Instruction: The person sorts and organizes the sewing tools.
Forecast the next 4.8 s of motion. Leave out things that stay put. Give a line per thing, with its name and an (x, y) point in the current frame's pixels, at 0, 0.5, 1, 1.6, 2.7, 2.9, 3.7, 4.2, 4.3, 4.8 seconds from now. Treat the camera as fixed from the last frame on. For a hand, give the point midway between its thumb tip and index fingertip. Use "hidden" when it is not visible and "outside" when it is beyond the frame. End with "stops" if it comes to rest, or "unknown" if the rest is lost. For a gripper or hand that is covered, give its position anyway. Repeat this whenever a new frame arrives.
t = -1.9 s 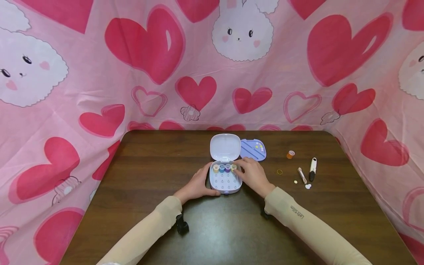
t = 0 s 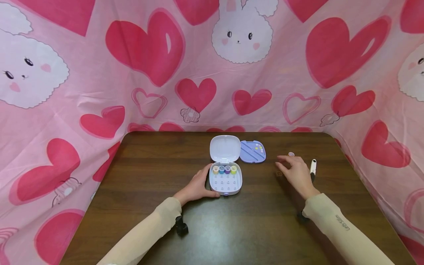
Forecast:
orange thread spool: (291, 155) (291, 155) (290, 156) (290, 156) (289, 158) (289, 159) (282, 164) (272, 166) (270, 166) (260, 168)
right hand: (279, 161) (292, 158) (295, 157) (294, 155) (293, 157) (292, 158) (286, 164) (276, 167) (274, 167) (262, 168)

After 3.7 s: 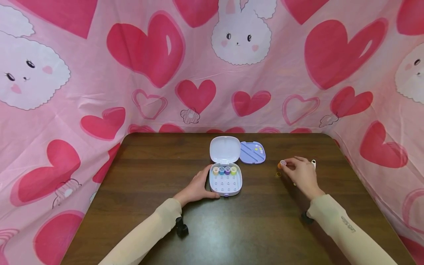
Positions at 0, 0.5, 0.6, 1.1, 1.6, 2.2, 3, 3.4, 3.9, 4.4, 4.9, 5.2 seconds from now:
orange thread spool: (282, 165) (272, 166) (270, 167) (259, 169) (250, 168) (243, 169) (230, 172) (226, 173) (221, 175) (219, 176) stops
right hand: (285, 165) (276, 167) (273, 167) (262, 169) (252, 169) (244, 170) (231, 173) (226, 175) (222, 178) (219, 177) (217, 177) (216, 176)

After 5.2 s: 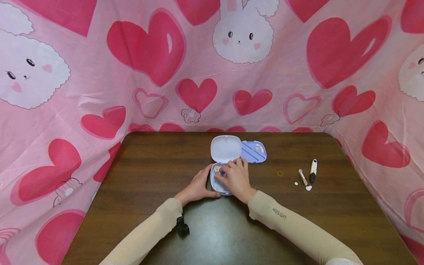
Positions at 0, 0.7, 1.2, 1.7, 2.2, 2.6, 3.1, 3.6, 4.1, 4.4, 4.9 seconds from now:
right hand: (216, 176) (217, 175) (217, 175) (218, 175) (228, 175) (240, 173) (245, 174) (244, 174) (257, 157) stops

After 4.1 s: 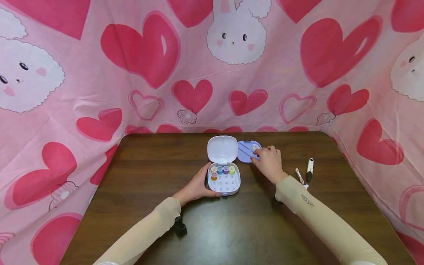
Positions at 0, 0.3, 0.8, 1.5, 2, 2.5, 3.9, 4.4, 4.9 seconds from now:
purple divided tray: (249, 151) (249, 151) (249, 151) (249, 151) (250, 152) (251, 153) (254, 162) (253, 167) (246, 171)
right hand: (253, 157) (254, 156) (254, 156) (254, 156) (255, 156) (257, 157) (262, 166) (261, 171) (254, 176)

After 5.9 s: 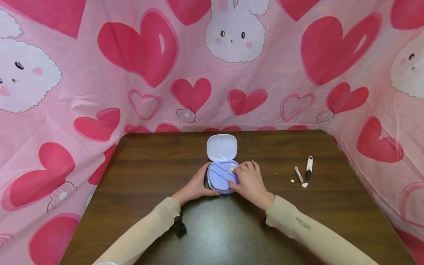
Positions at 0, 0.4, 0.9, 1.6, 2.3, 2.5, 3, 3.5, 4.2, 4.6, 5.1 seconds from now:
right hand: (232, 180) (230, 181) (229, 181) (229, 181) (229, 181) (229, 179) (242, 176) (267, 178) (294, 181) stops

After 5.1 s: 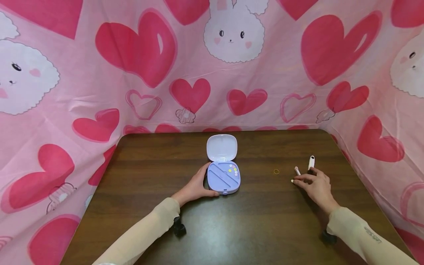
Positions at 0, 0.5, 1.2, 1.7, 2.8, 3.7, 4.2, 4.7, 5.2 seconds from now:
small cream button: (292, 181) (292, 181) (291, 181) (288, 178) (256, 172) (240, 171) (239, 170) (236, 171) (233, 171)
right hand: (297, 182) (296, 182) (295, 184) (292, 181) (259, 174) (241, 172) (240, 172) (237, 173) (233, 174)

